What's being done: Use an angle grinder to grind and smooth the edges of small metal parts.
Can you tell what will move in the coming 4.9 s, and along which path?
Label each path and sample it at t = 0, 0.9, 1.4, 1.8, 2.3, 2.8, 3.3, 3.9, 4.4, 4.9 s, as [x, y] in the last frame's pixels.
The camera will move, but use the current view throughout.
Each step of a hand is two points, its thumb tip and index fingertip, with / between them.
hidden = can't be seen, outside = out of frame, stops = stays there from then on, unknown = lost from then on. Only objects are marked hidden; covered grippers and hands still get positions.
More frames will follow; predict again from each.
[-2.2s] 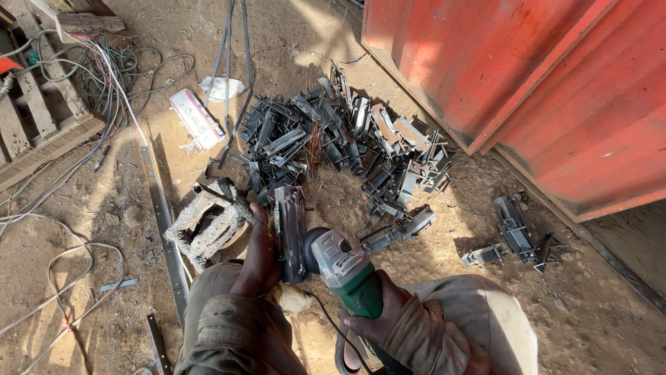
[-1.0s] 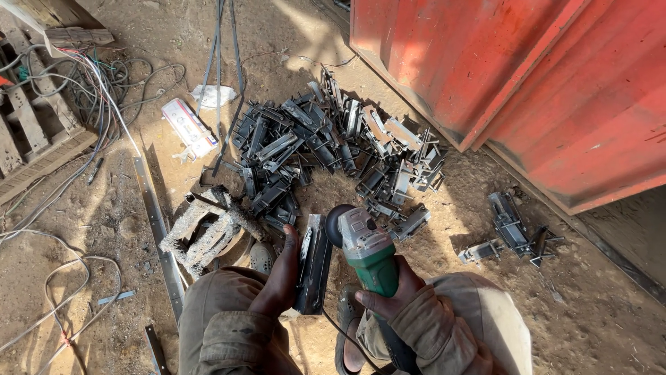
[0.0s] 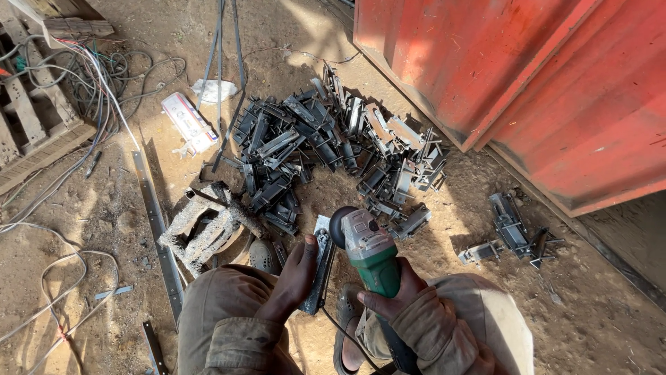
green angle grinder: [375, 262] [375, 261] [382, 258] [389, 256] [382, 260] [364, 272] [357, 275] [366, 268] [356, 277] [354, 277]
welded steel bracket: [319, 265] [323, 264] [324, 256] [327, 249] [311, 237] [308, 242] [293, 233] [299, 236] [285, 226] [287, 222]
left hand: [311, 237]/[310, 260] [317, 240]/[324, 257] [329, 256]/[325, 255] [331, 253]/[328, 262] [291, 220]/[312, 238] [282, 222]/[317, 224] [265, 216]/[286, 239] [269, 218]/[287, 237] [263, 223]/[288, 219] [261, 224]/[285, 216]
right hand: [363, 295]/[385, 271] [363, 295]/[384, 269] [369, 288]/[391, 268] [375, 285]/[397, 266] [369, 289]/[389, 267] [352, 303]/[374, 276] [348, 308]/[370, 277] [354, 300]/[379, 268] [348, 310]/[372, 275] [347, 311]/[371, 278]

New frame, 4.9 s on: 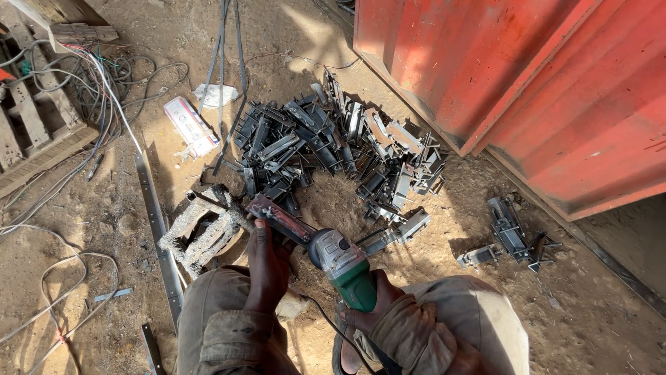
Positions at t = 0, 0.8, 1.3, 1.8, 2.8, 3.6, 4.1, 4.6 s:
green angle grinder: [351, 277] [368, 259] [362, 254] [363, 256] [403, 247] hidden hidden [381, 306]
welded steel bracket: [284, 222] [242, 257] hidden hidden [311, 273] [332, 262] [341, 261] [391, 229]
left hand: [259, 224]/[282, 216] [234, 266]/[222, 248] unknown
right hand: [344, 311]/[367, 279] [358, 289]/[390, 257] [354, 285]/[377, 256] [357, 288]/[380, 258] [379, 270]/[397, 259] unknown

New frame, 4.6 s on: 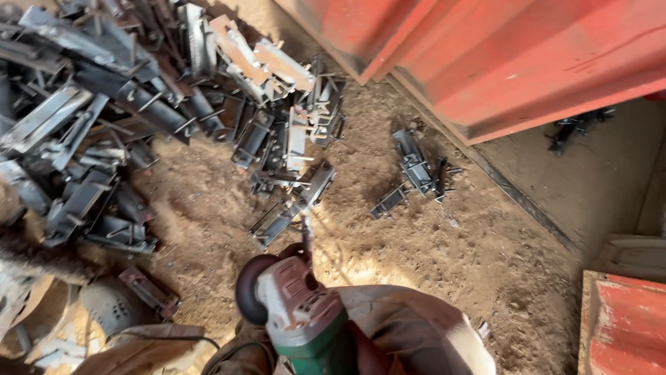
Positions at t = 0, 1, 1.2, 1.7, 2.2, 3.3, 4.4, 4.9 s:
green angle grinder: [310, 339] [330, 339] [356, 341] [394, 358] [403, 356] [447, 227] [587, 331] [417, 258]
welded steel bracket: [307, 237] [438, 195] stops
dark steel bracket with pins: [79, 205] [79, 205] [79, 205] [79, 205] [79, 205] [79, 205] [41, 141] [164, 208]
dark steel bracket with pins: [122, 233] [122, 233] [122, 233] [122, 233] [122, 233] [122, 233] [122, 233] [226, 208]
left hand: [310, 253]/[311, 245] [320, 348]/[324, 341] outside outside outside [245, 346]/[217, 328] [74, 183]/[49, 167] [120, 233]/[139, 207]
right hand: [348, 340]/[343, 341] outside/[337, 327] outside/[350, 343] outside/[379, 362] outside [417, 267]/[421, 220] outside/[518, 352] [388, 311]/[392, 261]

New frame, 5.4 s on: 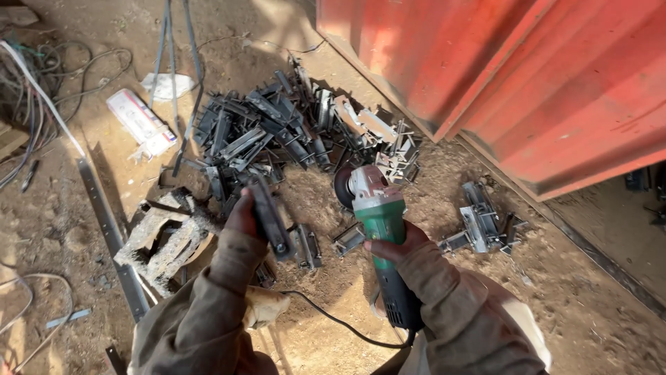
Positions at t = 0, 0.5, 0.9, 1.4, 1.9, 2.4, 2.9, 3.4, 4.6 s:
green angle grinder: [381, 219] [352, 251] [352, 255] [352, 254] [349, 262] [355, 252] [353, 254] [354, 253] [350, 258]
dark steel bracket with pins: [268, 217] [263, 198] [275, 210] [277, 213] [270, 207] [286, 221] [282, 218] [292, 226] [286, 223]
left hand: [244, 193]/[262, 195] [211, 170]/[259, 174] [227, 173]/[276, 186] [231, 179]/[278, 192] [227, 174]/[272, 186] [247, 180]/[285, 199] [249, 178]/[280, 189] [261, 183]/[292, 202] [253, 178]/[288, 193]
right hand: [357, 246]/[378, 232] [345, 280]/[349, 252] [344, 283]/[351, 251] [343, 283]/[351, 251] [342, 289]/[349, 253] [346, 280]/[353, 251] [343, 280]/[349, 254] [344, 279]/[350, 253] [343, 286]/[346, 252]

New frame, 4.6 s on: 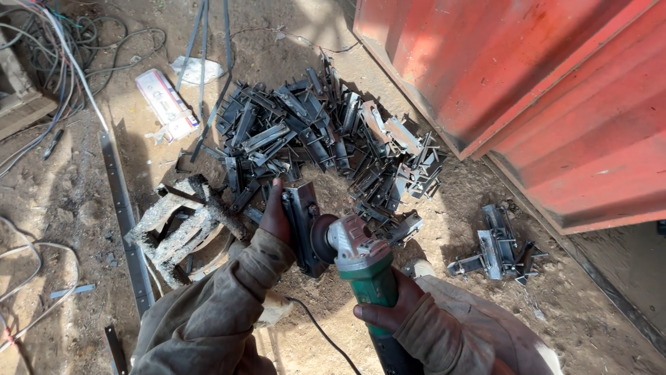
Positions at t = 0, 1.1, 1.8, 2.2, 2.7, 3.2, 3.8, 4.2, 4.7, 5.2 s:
green angle grinder: [368, 275] [374, 271] [382, 263] [384, 263] [380, 268] [380, 269] [379, 267] [381, 269] [386, 263] [388, 262]
dark steel bracket with pins: [305, 229] [310, 236] [319, 239] stops
left hand: [277, 179]/[311, 198] [283, 184]/[316, 202] [304, 192]/[315, 215] [307, 196]/[326, 218] [304, 195]/[323, 214] [302, 195]/[321, 209] [302, 196]/[326, 208] [303, 198]/[321, 206] [306, 199]/[325, 209] [307, 203]/[324, 210]
right hand: [359, 305]/[363, 267] [362, 301]/[367, 266] [371, 293]/[376, 262] [372, 292]/[376, 263] [369, 296]/[375, 257] [369, 297]/[376, 260] [369, 297]/[376, 255] [370, 298]/[377, 257] [375, 294]/[383, 258] [376, 291]/[384, 261]

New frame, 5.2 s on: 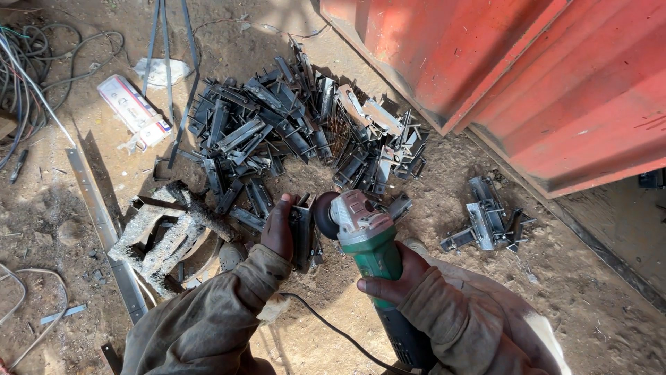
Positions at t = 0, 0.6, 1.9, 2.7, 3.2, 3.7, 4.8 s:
dark steel bracket with pins: [302, 235] [301, 232] [301, 228] [298, 226] [293, 247] [306, 263] [304, 263]
left hand: [284, 197]/[304, 202] [283, 196]/[303, 200] [280, 197]/[296, 196] [282, 196]/[300, 198] [282, 185]/[307, 209] [296, 194]/[303, 222] [294, 196]/[292, 222]
right hand: [363, 280]/[369, 247] [364, 284]/[370, 245] [355, 280]/[375, 253] [356, 281]/[374, 254] [368, 271]/[393, 230] [362, 279]/[384, 237] [364, 280]/[385, 239]

